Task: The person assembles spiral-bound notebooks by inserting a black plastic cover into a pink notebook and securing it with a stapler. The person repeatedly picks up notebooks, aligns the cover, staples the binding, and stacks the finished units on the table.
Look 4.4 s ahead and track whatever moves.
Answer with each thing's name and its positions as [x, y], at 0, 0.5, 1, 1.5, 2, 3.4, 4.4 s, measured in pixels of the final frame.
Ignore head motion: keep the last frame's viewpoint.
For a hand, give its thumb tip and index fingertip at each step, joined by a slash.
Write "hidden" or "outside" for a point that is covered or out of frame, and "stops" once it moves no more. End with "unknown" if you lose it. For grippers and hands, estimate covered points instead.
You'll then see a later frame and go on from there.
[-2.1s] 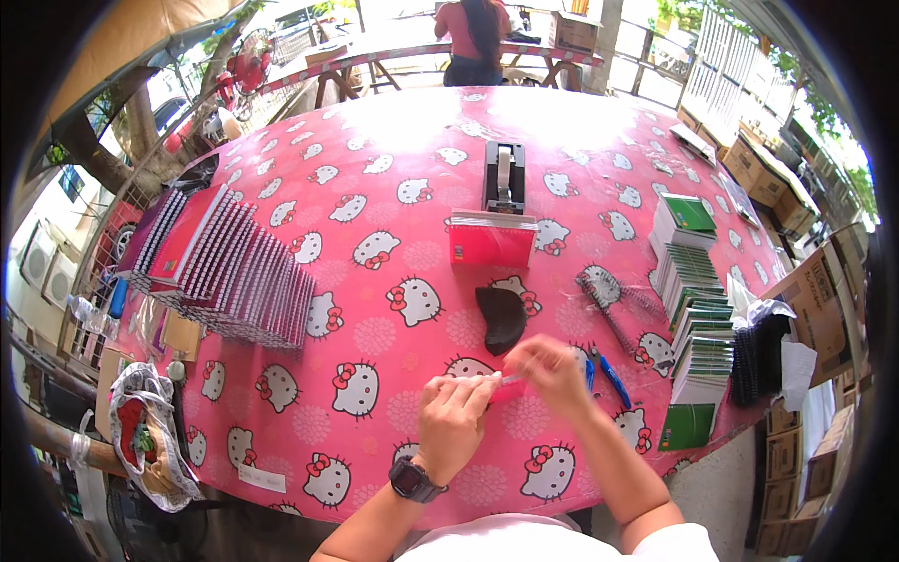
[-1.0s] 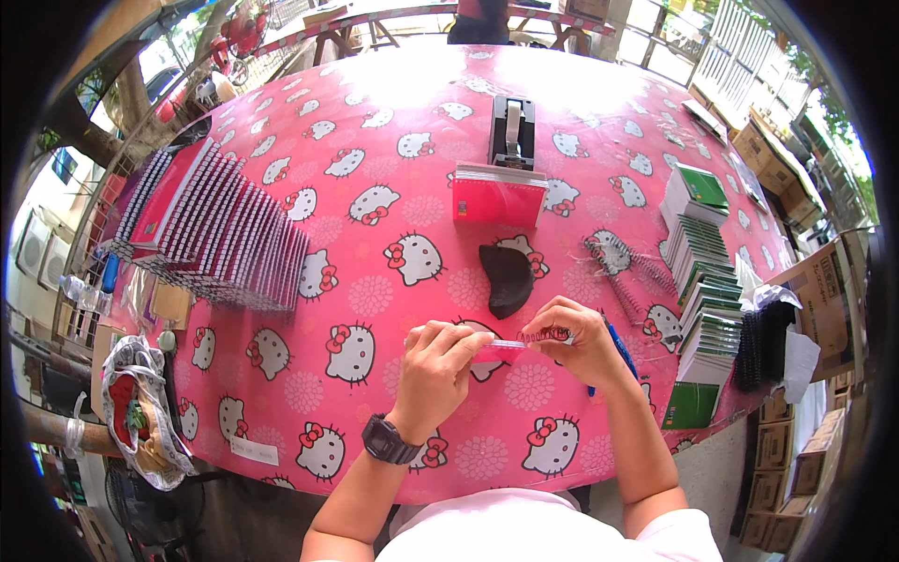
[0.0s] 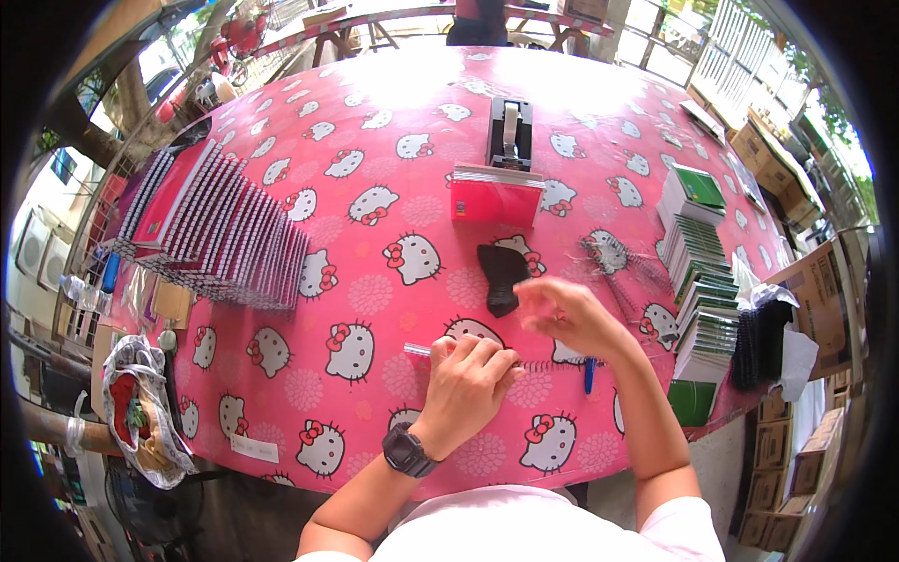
black rubber pad: [503, 277] [501, 294] [519, 344] [515, 343] [510, 343] [517, 292] [517, 292]
pink notebook: [457, 358] [472, 368] [470, 370] [476, 372] [477, 373] [484, 373] [466, 369]
spiral binding coil: [551, 367] [548, 366] [555, 381] [538, 373] [528, 378] hidden hidden
left hand: [519, 372]/[515, 356] [507, 376]/[490, 358] [497, 376]/[484, 339] [481, 366]/[449, 315] [455, 358]/[441, 336] [457, 333]/[460, 318] [468, 334]/[461, 326]
right hand: [524, 330]/[516, 288] [514, 327]/[499, 288] [534, 363]/[513, 346] [523, 356]/[505, 340] [520, 353]/[497, 339] [478, 337]/[481, 322] [462, 332]/[473, 322]

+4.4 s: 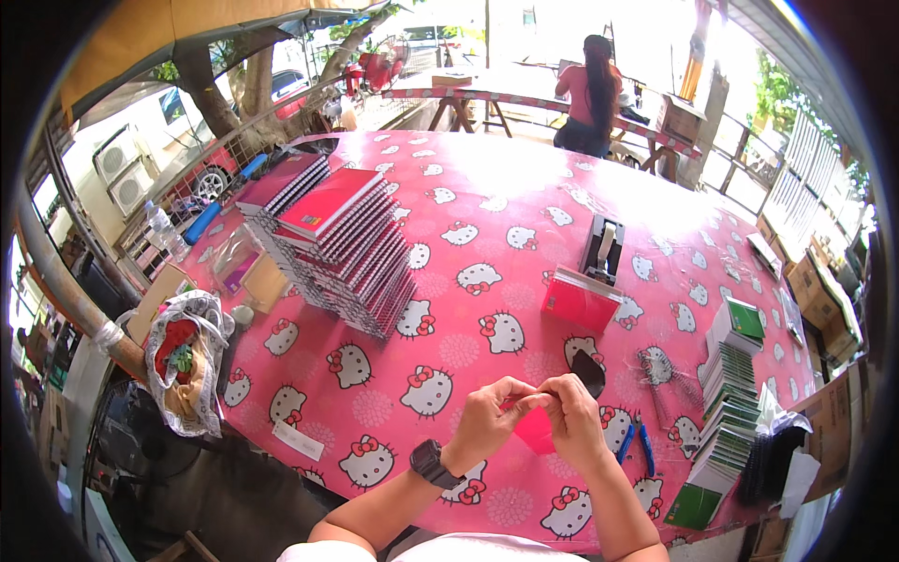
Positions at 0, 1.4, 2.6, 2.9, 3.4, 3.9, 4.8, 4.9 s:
pink notebook: [534, 424] [355, 182] [337, 189] stops
pink notebook: [580, 305] [580, 305] [580, 296] [588, 299] [531, 370] [505, 357] [526, 426] [527, 428]
pink cover sheet: hidden hidden hidden hidden hidden [587, 349] [585, 302] [585, 302]
left hand: [537, 401]/[533, 393] [359, 202]/[350, 190] [487, 334]/[493, 323] [505, 346]/[502, 324] [513, 367]/[510, 354] [487, 356]/[486, 345] [515, 419]/[522, 392] [515, 421]/[525, 392]
right hand: [536, 397]/[546, 391] [607, 313]/[612, 302] [604, 297]/[607, 288] [596, 327]/[600, 320] [578, 382]/[573, 372] [609, 344]/[613, 346] [560, 415]/[558, 415] [559, 416]/[557, 416]

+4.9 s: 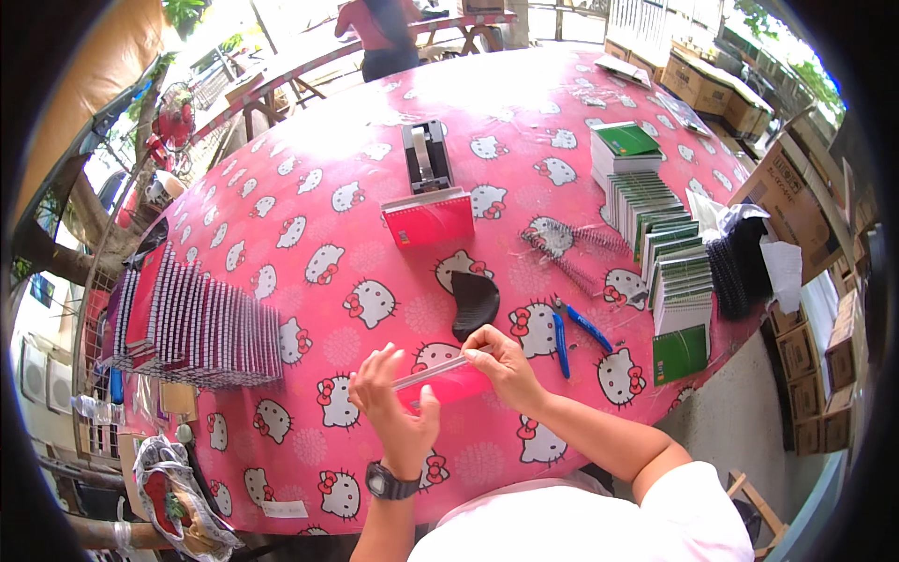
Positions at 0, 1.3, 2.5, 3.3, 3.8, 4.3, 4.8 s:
black rubber pad: [475, 303] [475, 303] [475, 303] [479, 331] [469, 337] [455, 335] [458, 339]
pink notebook: [442, 384] [435, 353] [423, 356] [430, 362] [431, 362] [437, 352] [444, 351]
left hand: [424, 387]/[409, 357] [450, 350]/[454, 324] [458, 350]/[450, 335] [447, 362]/[426, 356] [449, 363]/[431, 357] [441, 362]/[410, 325] [443, 350]/[418, 335]
right hand: [466, 354]/[466, 353] [470, 314]/[451, 280] [487, 344]/[465, 311] [501, 333]/[468, 336] [484, 355]/[465, 336] [465, 349]/[452, 331] [475, 356]/[463, 331]

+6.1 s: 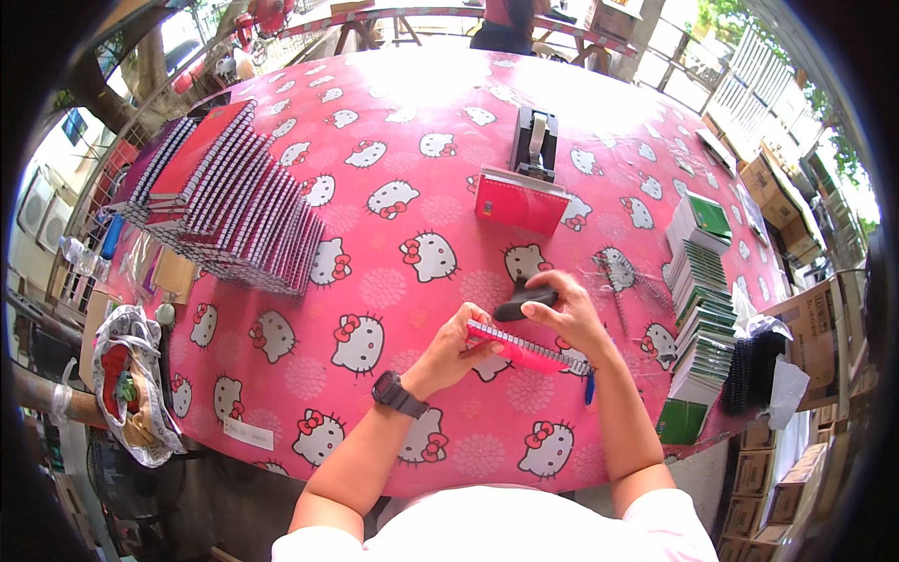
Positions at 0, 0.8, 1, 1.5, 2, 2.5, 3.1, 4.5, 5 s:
pink notebook: [511, 350] [501, 357] [499, 355] [502, 358] [473, 321] [199, 146] [192, 147] stops
pink notebook: [521, 204] [521, 204] [521, 204] [521, 204] [521, 204] [521, 204] [532, 217] [464, 350] [456, 352]
spiral binding coil: hidden hidden hidden hidden hidden hidden hidden [546, 349] [532, 361]
left hand: [500, 343]/[486, 325] [488, 332]/[490, 324] [490, 331]/[488, 321] [497, 334]/[495, 323] [447, 288]/[440, 283] [160, 171]/[152, 167] [382, 252]/[335, 186] [495, 353]/[497, 338] [511, 365]/[512, 345]
right hand: [519, 311]/[531, 288] [503, 334]/[503, 309] [502, 331]/[503, 311] [501, 341]/[521, 323] [501, 351]/[524, 274] [562, 228]/[577, 214] [558, 229]/[566, 220] [531, 355]/[524, 343] [528, 364]/[511, 342]

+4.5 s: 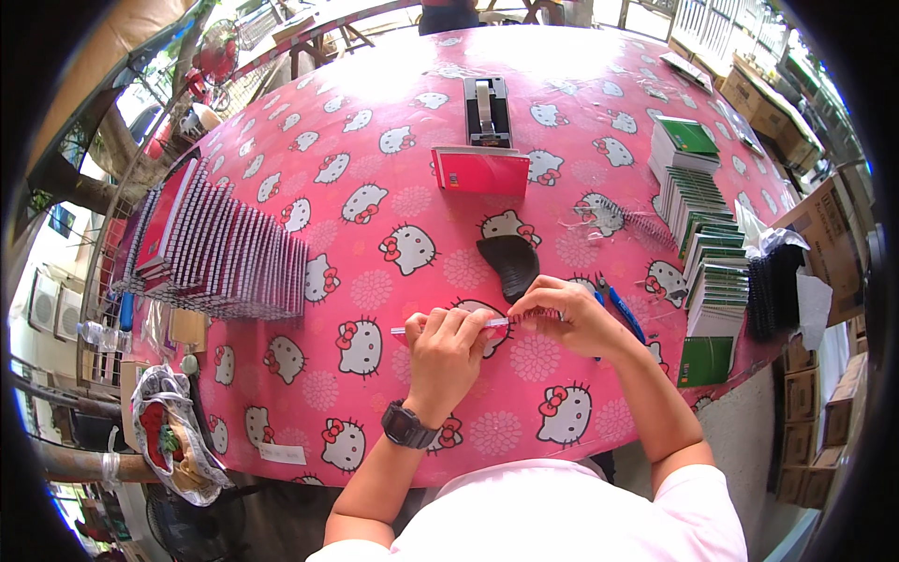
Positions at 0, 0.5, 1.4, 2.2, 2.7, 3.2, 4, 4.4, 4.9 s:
black rubber pad: [511, 264] [511, 264] [535, 315] [495, 307] [486, 300] [481, 285] [495, 263] stops
pink notebook: [457, 333] [448, 336] [454, 349] [456, 337] [452, 331] [459, 330] [452, 322] [449, 326] [415, 308]
spiral binding coil: [539, 315] [530, 330] [546, 344] [521, 345] [511, 341] [487, 325] [476, 305] [476, 312] hidden
left hand: [490, 329]/[488, 314] [509, 338]/[504, 318] [475, 352]/[461, 339] [468, 334]/[436, 296] [455, 333]/[426, 301] [454, 330]/[427, 288] [455, 314]/[439, 305] [457, 317]/[440, 310] [405, 292]/[391, 278]
right hand: [526, 324]/[515, 314] [526, 333]/[505, 315] [549, 333]/[517, 314] [511, 336]/[497, 298] [497, 318]/[491, 290] [480, 306]/[488, 270] [450, 321]/[449, 297] [446, 328]/[457, 299] [445, 301]/[441, 252]

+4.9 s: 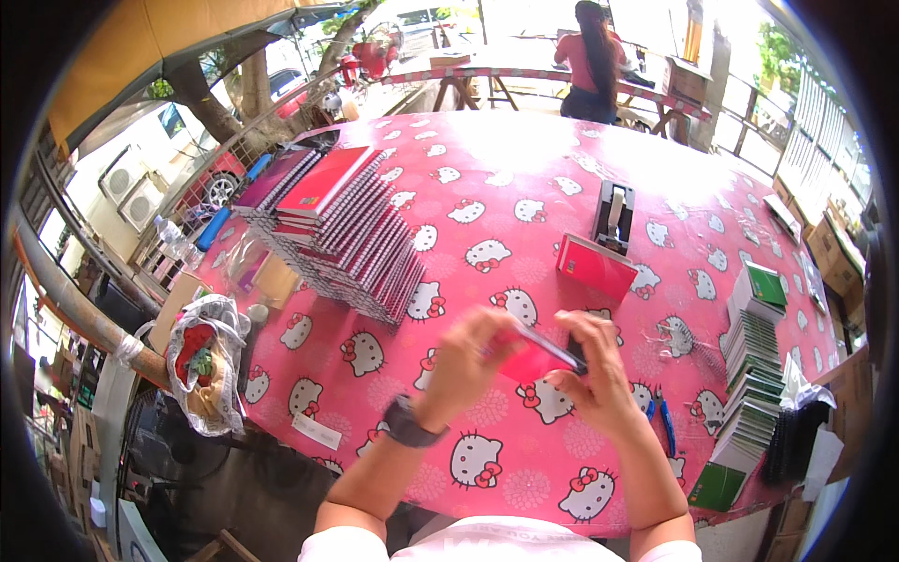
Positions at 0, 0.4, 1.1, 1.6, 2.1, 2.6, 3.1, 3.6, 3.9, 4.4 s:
pink notebook: [534, 357] [275, 150] [323, 170] [328, 175] stops
pink notebook: [596, 268] [596, 268] [595, 269] [620, 284] [616, 287] [549, 387] [547, 398] [547, 395] [541, 390] [533, 387]
spiral binding coil: hidden hidden hidden hidden hidden hidden hidden [693, 342] [682, 337] [601, 391]
left hand: [519, 342]/[513, 327] [231, 85]/[250, 81] [367, 179]/[366, 124] [528, 308]/[529, 262] [541, 328]/[534, 281] [526, 393]/[520, 358] [544, 408]/[570, 392] [549, 402]/[568, 386] [556, 394]/[565, 380] [562, 398]/[566, 387]
right hand: [552, 361]/[564, 322] [604, 340]/[607, 321] [618, 276]/[627, 275] [644, 294]/[651, 290] [635, 296]/[644, 294] [590, 386]/[593, 386] [669, 332]/[671, 324] [690, 335]/[691, 328] [682, 332]/[684, 315] [594, 385]/[592, 363]

